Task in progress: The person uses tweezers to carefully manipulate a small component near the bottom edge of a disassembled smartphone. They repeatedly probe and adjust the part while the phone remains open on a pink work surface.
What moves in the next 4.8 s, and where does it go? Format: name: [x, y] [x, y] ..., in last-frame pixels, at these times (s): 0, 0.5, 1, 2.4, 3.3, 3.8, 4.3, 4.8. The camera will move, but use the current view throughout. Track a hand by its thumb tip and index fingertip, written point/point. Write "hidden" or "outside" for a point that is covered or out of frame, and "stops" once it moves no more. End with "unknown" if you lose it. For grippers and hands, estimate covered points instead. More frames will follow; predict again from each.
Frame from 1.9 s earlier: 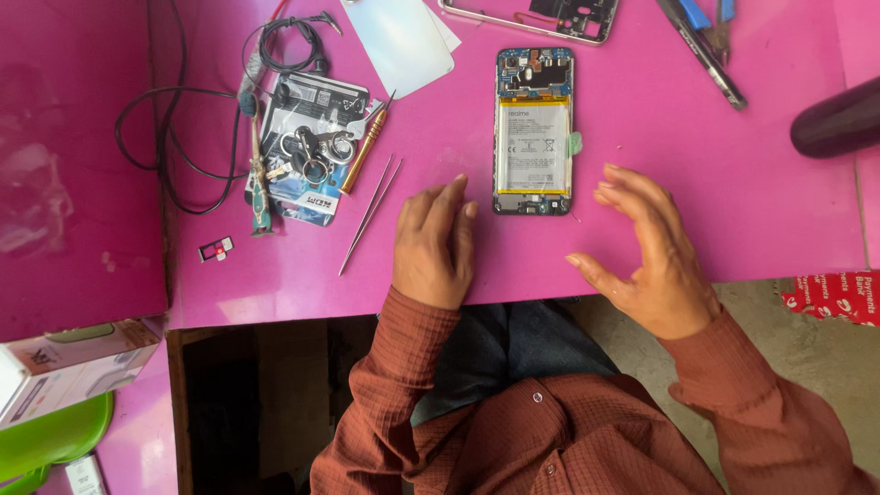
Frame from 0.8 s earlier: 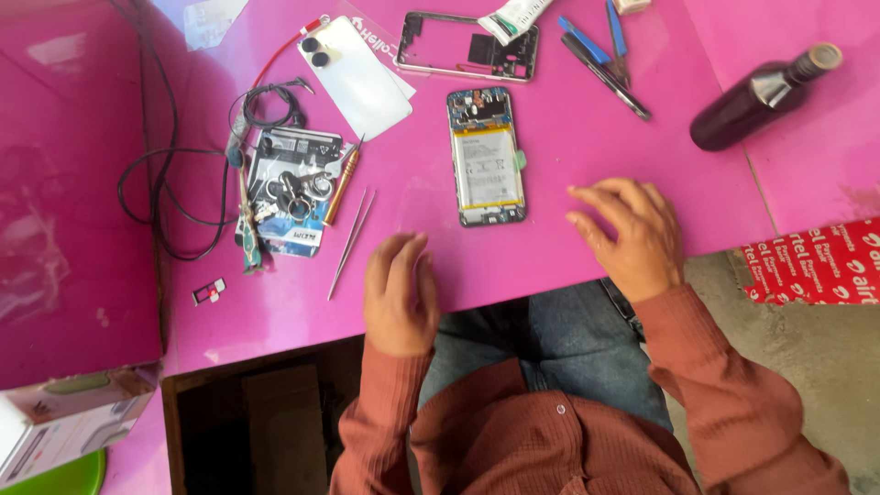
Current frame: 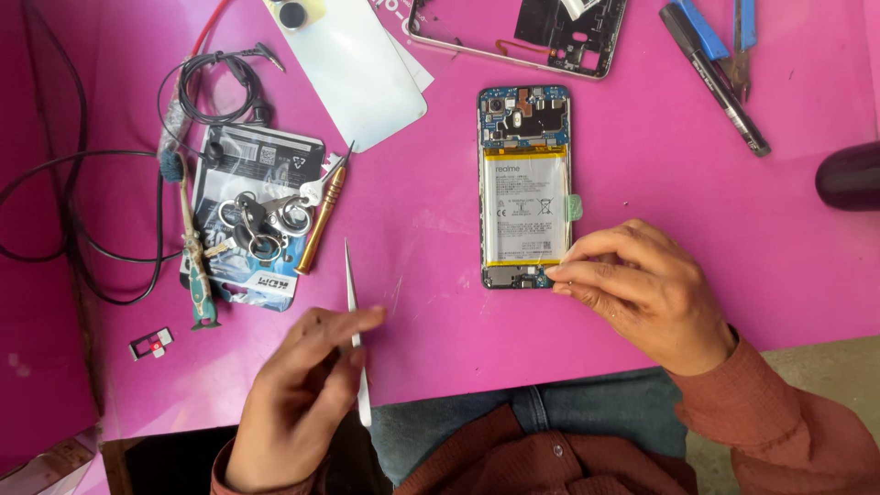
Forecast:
silver metal tweezers: [356, 334] [411, 328] [486, 284] [493, 254] [523, 295] [519, 309] [519, 299] [510, 269]
left hand: [364, 358]/[378, 307] [430, 349]/[409, 316] [516, 311]/[524, 274] [522, 292]/[525, 261] [529, 334]/[517, 308] [531, 332]/[525, 318] [528, 335]/[516, 318] [520, 302]/[531, 256]
right hand: [564, 284]/[560, 269] [550, 278]/[547, 261] [549, 277]/[546, 256] [560, 290]/[564, 260] [556, 291]/[562, 262] [555, 285]/[562, 258] stops

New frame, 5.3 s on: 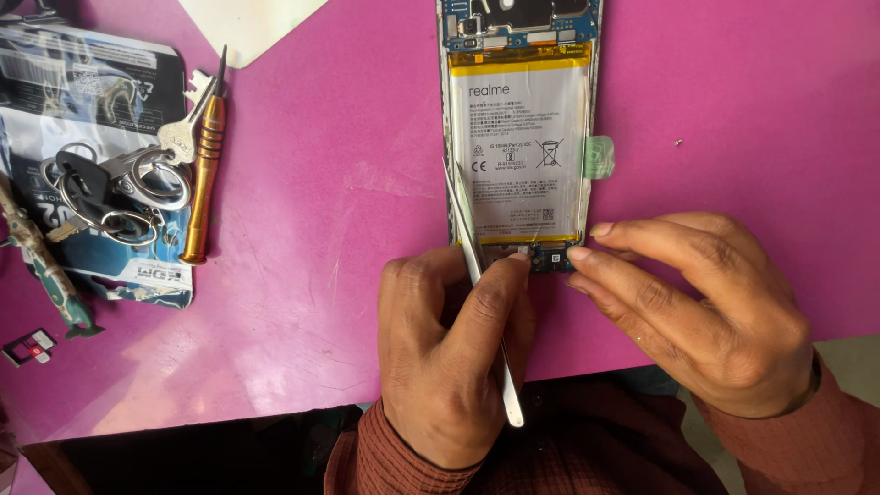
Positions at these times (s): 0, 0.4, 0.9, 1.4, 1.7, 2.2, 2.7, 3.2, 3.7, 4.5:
silver metal tweezers: [483, 293] [485, 290] [489, 298] [527, 361] [524, 359] [527, 357] [524, 356] [486, 307] [488, 301] [499, 290]
left hand: [521, 302]/[517, 255] [523, 309]/[518, 256] [523, 292]/[523, 255] [545, 325]/[542, 321] [543, 324]/[537, 323] [545, 324]/[541, 318] [542, 325]/[538, 321] [526, 297]/[523, 250] [524, 292]/[520, 259] [532, 295]/[526, 249]

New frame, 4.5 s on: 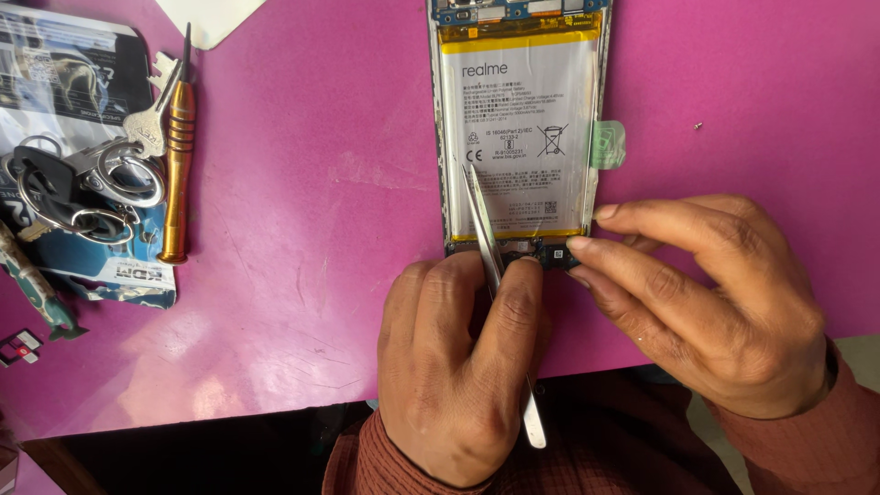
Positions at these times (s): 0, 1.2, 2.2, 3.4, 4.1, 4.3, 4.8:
silver metal tweezers: [500, 296] [506, 306] [498, 314] [487, 368] [488, 362] [489, 359] [480, 364]
left hand: [537, 299]/[530, 252] [509, 310]/[529, 251] [514, 312]/[536, 255] [561, 329]/[559, 285] [556, 306]/[553, 278] [558, 308]/[552, 284] [544, 308]/[539, 290]
right hand: [583, 275]/[587, 243] [583, 280]/[579, 251] [571, 303]/[554, 275] [564, 298]/[541, 275] [564, 311]/[556, 292] [594, 282]/[612, 247] [591, 276]/[601, 240]

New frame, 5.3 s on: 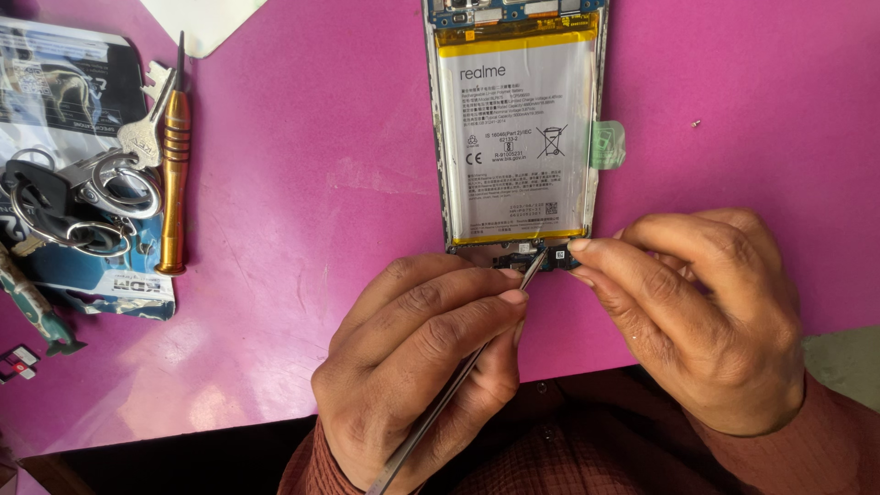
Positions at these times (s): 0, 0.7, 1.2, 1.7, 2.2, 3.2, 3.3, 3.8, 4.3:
silver metal tweezers: [462, 371] [449, 367] [484, 362] [491, 304] [504, 296] [504, 306] [498, 307] [491, 309] [488, 307]
left hand: [528, 318]/[518, 299] [525, 315]/[506, 302] [546, 339]/[531, 304] [507, 296]/[526, 250] [510, 310]/[533, 247] [523, 310]/[540, 247] [522, 314]/[541, 248] [508, 310]/[525, 253] [512, 297]/[523, 242]
right hand: [575, 274]/[586, 241] [575, 274]/[587, 232] [580, 268]/[587, 240] [587, 272]/[587, 247] [586, 274]/[589, 246] [586, 282]/[567, 259] [586, 280]/[568, 257] [564, 288]/[565, 254] [551, 301]/[543, 264]

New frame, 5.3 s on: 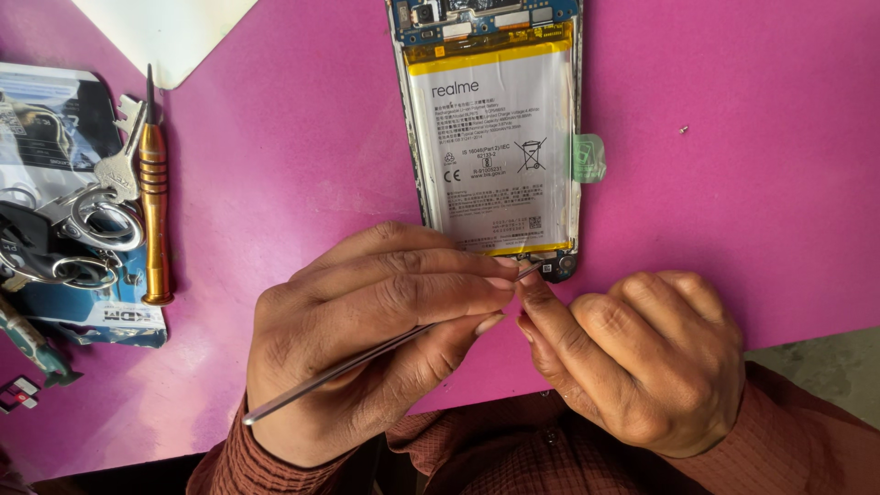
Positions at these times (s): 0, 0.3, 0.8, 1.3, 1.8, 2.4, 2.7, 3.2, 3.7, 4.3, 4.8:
silver metal tweezers: [401, 338] [406, 337] [430, 358] [396, 352] [377, 385] [444, 427] [423, 409] [396, 392] [412, 410] [451, 418] [465, 408]
left hand: [492, 329]/[494, 288] [497, 329]/[502, 287] [516, 340]/[528, 291] [503, 331]/[507, 291] [485, 377]/[470, 309] [462, 389]/[451, 372] [442, 353]/[419, 348] [440, 360]/[407, 325] [459, 358]/[427, 346] [468, 362]/[459, 369] [507, 371]/[485, 364]
right hand: [531, 317]/[529, 281] [529, 319]/[531, 284] [526, 318]/[536, 291] [530, 318]/[529, 283] [531, 321]/[530, 279] [549, 320]/[536, 280] [554, 322]/[519, 306] [525, 303]/[531, 287] [520, 296]/[534, 269] [521, 289]/[526, 271] [511, 281]/[532, 267]

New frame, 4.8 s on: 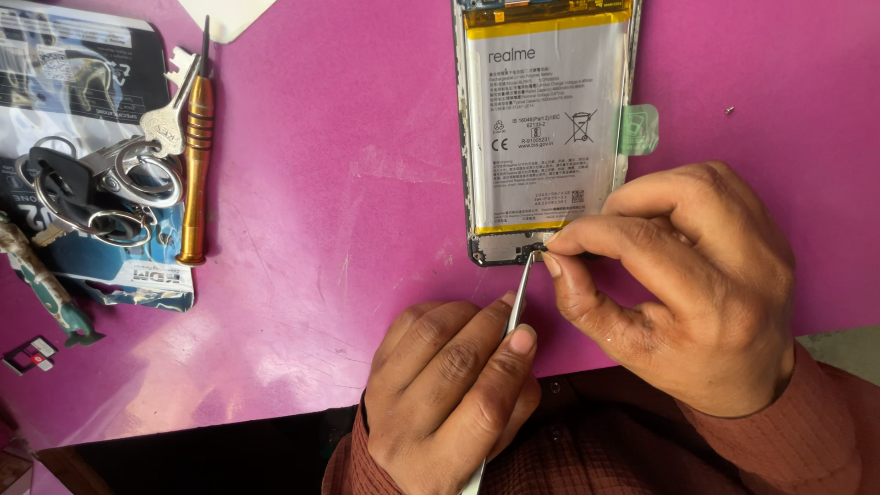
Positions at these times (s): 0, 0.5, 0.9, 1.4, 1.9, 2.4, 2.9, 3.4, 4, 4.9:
left hand: [541, 340]/[524, 328] [534, 335]/[523, 320] [540, 339]/[524, 317] [533, 335]/[522, 323] [533, 336]/[524, 324] [529, 332]/[523, 319] [531, 333]/[522, 323] [531, 336]/[525, 322] [545, 351]/[530, 320] [527, 327]/[514, 318]

